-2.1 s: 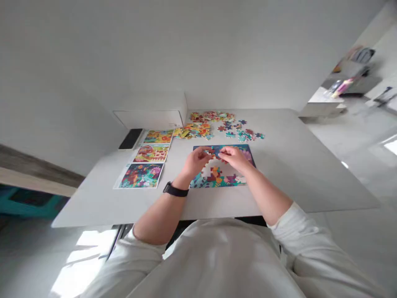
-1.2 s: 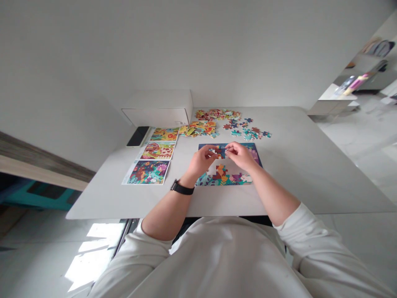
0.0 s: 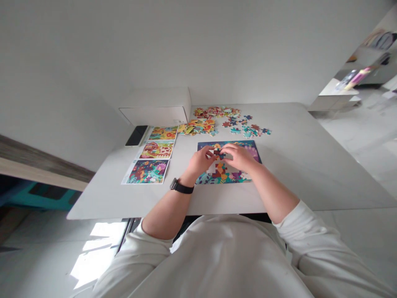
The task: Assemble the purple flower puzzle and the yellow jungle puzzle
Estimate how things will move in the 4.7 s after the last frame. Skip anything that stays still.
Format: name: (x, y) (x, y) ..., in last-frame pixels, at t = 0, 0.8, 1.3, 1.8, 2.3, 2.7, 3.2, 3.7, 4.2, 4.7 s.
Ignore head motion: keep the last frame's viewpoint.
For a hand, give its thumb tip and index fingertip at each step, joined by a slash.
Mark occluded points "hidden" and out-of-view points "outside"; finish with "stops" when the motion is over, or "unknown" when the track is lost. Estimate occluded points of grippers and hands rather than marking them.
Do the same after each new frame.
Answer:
left hand: (215, 158)/(215, 150) (215, 163)/(220, 159) (216, 162)/(220, 159) (216, 165)/(221, 161) (215, 169)/(219, 168) (215, 168)/(220, 167) (213, 158)/(217, 158) (189, 133)/(193, 148) (189, 132)/(195, 145) (188, 131)/(194, 144)
right hand: (223, 159)/(219, 156) (226, 163)/(219, 160) (226, 162)/(220, 160) (226, 163)/(219, 162) (224, 169)/(222, 169) (223, 170)/(221, 169) (225, 165)/(220, 165) (239, 147)/(235, 144) (261, 133)/(259, 135) (254, 129)/(257, 128)

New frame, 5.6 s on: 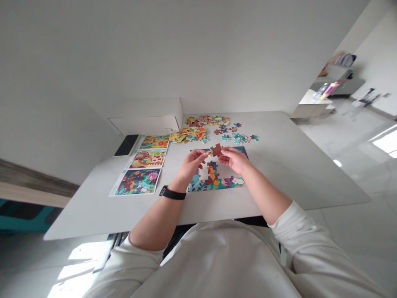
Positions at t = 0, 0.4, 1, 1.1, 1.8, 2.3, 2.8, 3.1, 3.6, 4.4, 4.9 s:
reddish-brown puzzle piece: (216, 150) (212, 155) (212, 163) (212, 162) (206, 162) (208, 161) (205, 164) stops
left hand: (208, 154)/(205, 155) (211, 159)/(206, 156) (213, 159)/(209, 160) (211, 159)/(207, 160) (207, 156)/(203, 161) (192, 145)/(191, 153) unknown
right hand: (218, 150)/(222, 151) (215, 157)/(218, 157) (214, 158)/(216, 160) (215, 157)/(216, 159) (213, 167)/(210, 164) (214, 166)/(209, 164) (211, 168)/(207, 166) (208, 169)/(204, 168) (207, 169)/(203, 169) (208, 169)/(203, 169) (214, 164)/(210, 162)

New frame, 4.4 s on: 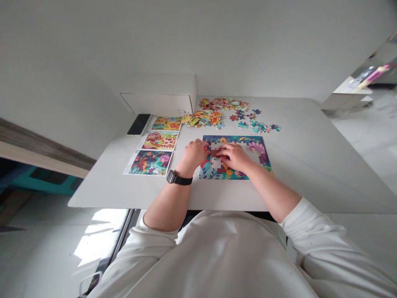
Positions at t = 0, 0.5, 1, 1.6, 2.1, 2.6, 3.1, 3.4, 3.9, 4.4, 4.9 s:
left hand: (207, 152)/(208, 146) (213, 154)/(209, 145) (213, 154)/(209, 146) (212, 154)/(209, 146) (216, 158)/(220, 152) (214, 157)/(220, 152) (216, 159)/(221, 154) (216, 159)/(222, 155) (216, 160)/(220, 156) stops
right hand: (221, 157)/(215, 156) (228, 153)/(223, 150) (226, 158)/(220, 157) (227, 159)/(222, 154) (227, 160)/(223, 153) (227, 160)/(223, 155) (227, 160)/(223, 155) (228, 160)/(223, 155) (226, 162)/(221, 155) stops

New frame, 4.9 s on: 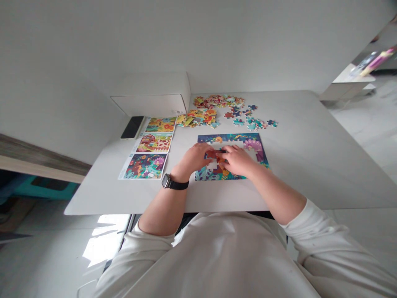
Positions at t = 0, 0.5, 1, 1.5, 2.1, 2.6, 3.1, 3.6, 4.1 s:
reddish-brown puzzle piece: (212, 154) (212, 152) (205, 145) (212, 161) stops
left hand: (210, 159)/(214, 153) (211, 158)/(215, 147) (205, 151)/(207, 139) (212, 168)/(215, 157) (212, 165)/(215, 156) (212, 167)/(212, 159) (209, 157)/(211, 153) (211, 168)/(212, 148) (212, 166)/(214, 149)
right hand: (220, 163)/(216, 156) (222, 164)/(217, 151) (223, 163)/(217, 152) (223, 164)/(217, 152) (223, 164)/(216, 153) (220, 167)/(216, 167) stops

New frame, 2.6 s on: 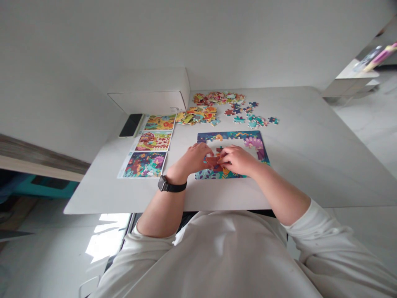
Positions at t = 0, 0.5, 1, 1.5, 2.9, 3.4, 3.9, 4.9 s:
brown puzzle piece with dark edge: (229, 112) (229, 112) (229, 112) (229, 112) (227, 114) (229, 123) (219, 138) (216, 142)
left hand: (212, 166)/(212, 158) (209, 156)/(211, 151) (211, 167)/(212, 146) (212, 165)/(215, 147) (177, 121)/(188, 138) (193, 124)/(194, 136) (216, 140)/(212, 140) (205, 132)/(203, 138)
right hand: (221, 166)/(216, 166) (220, 166)/(217, 166) (219, 166)/(216, 165) (219, 166)/(216, 165) (227, 116)/(225, 113) (229, 121)/(229, 120) (221, 138)/(222, 137) (220, 148)/(215, 142)

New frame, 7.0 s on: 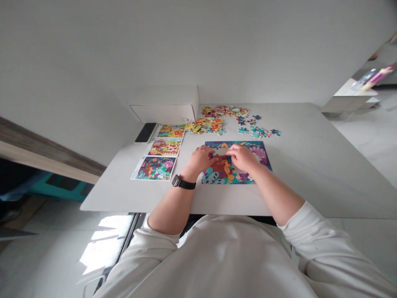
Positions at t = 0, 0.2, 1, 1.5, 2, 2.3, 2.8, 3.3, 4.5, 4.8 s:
dark purple patterned puzzle piece: (241, 118) (241, 118) (241, 118) (241, 118) (241, 118) (241, 118) (241, 118) (241, 119) (231, 137) (229, 146)
left hand: (216, 159)/(215, 153) (218, 161)/(217, 154) (218, 160)/(215, 153) (220, 155)/(214, 150) (213, 141)/(216, 144) (211, 136)/(209, 152) (208, 135)/(208, 148) (206, 134)/(207, 148) (213, 136)/(211, 146) (218, 140)/(215, 144)
right hand: (233, 156)/(222, 156) (231, 159)/(222, 160) (231, 158)/(224, 158) (230, 156)/(223, 155) (229, 154)/(223, 153) (231, 153)/(225, 151) (249, 126)/(247, 125) (239, 122)/(241, 119) (233, 136)/(234, 135) (228, 143)/(230, 146)

